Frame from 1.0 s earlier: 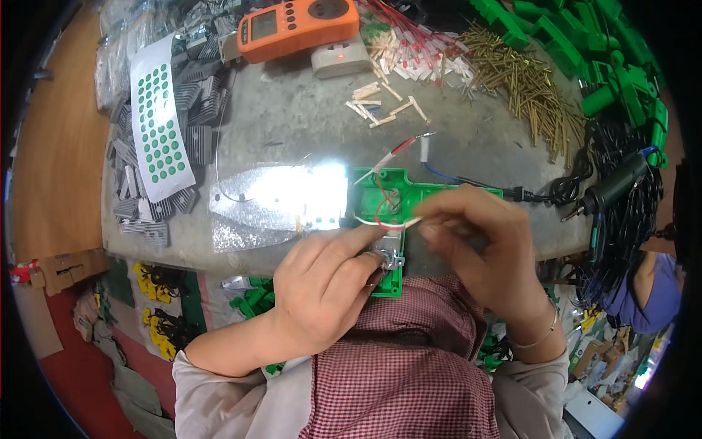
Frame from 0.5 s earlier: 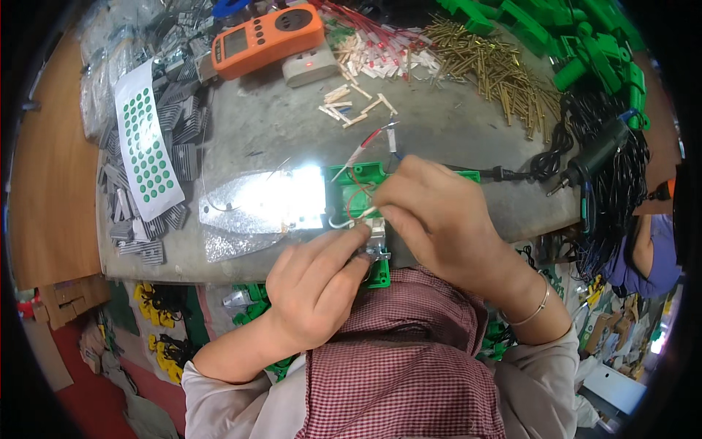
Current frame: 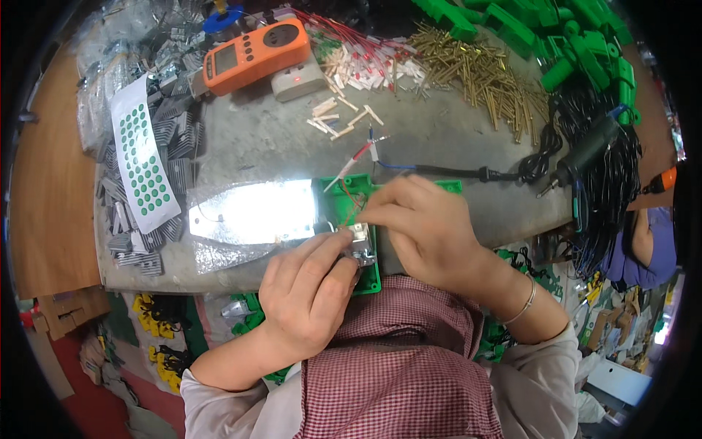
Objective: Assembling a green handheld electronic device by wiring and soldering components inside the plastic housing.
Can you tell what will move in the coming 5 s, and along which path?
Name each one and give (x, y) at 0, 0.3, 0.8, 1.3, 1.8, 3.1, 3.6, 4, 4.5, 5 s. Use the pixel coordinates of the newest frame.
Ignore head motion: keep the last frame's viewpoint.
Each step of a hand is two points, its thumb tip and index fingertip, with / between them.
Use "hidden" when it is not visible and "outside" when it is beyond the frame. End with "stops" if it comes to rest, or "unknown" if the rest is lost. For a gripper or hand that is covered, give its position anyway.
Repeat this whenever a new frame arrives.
black and yellow soldering iron: hidden hidden outside (538, 74) (468, 131) (467, 131) (468, 130) (466, 131) (476, 127) (467, 133)
thin silver solder wire: (199, 209) (199, 209) (199, 209) (245, 167) (220, 200) (230, 195) (299, 179) (313, 176) (318, 187) (321, 190)
left hand: (347, 270)/(347, 259) (359, 271)/(357, 251) (369, 302)/(359, 267) (231, 186)/(232, 181) (306, 229)/(310, 217) (320, 230)/(320, 214) (328, 177)/(331, 149) (344, 201)/(349, 180) (342, 196)/(348, 171) (342, 195)/(347, 171)
right hand: (388, 226)/(372, 218) (408, 226)/(377, 190) outside (575, 40)/(547, 30) (504, 79)/(481, 90) (502, 82)/(484, 91) (498, 82)/(482, 94) (496, 83)/(479, 93) (504, 82)/(485, 94) (497, 85)/(480, 95)

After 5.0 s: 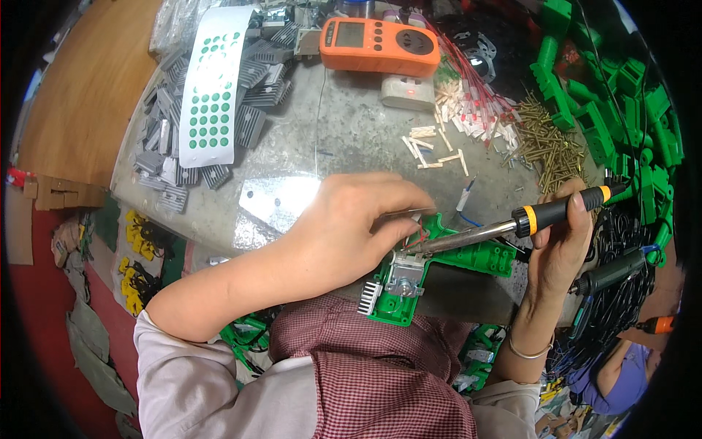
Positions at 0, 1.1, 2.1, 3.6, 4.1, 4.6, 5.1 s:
black and yellow soldering iron: (534, 219) (548, 224) (543, 224) stops
thin silver solder wire: (397, 214) (398, 217) (396, 212) (416, 256) (418, 258) (422, 255) (336, 148)
left hand: (410, 226)/(426, 207) (406, 227)/(420, 215) (405, 227)/(419, 211) (398, 250)/(424, 228) (400, 253)/(426, 233) (401, 255)/(428, 235) (346, 166)/(351, 151)
right hand: (578, 193)/(558, 192) (590, 197)/(569, 201) stops

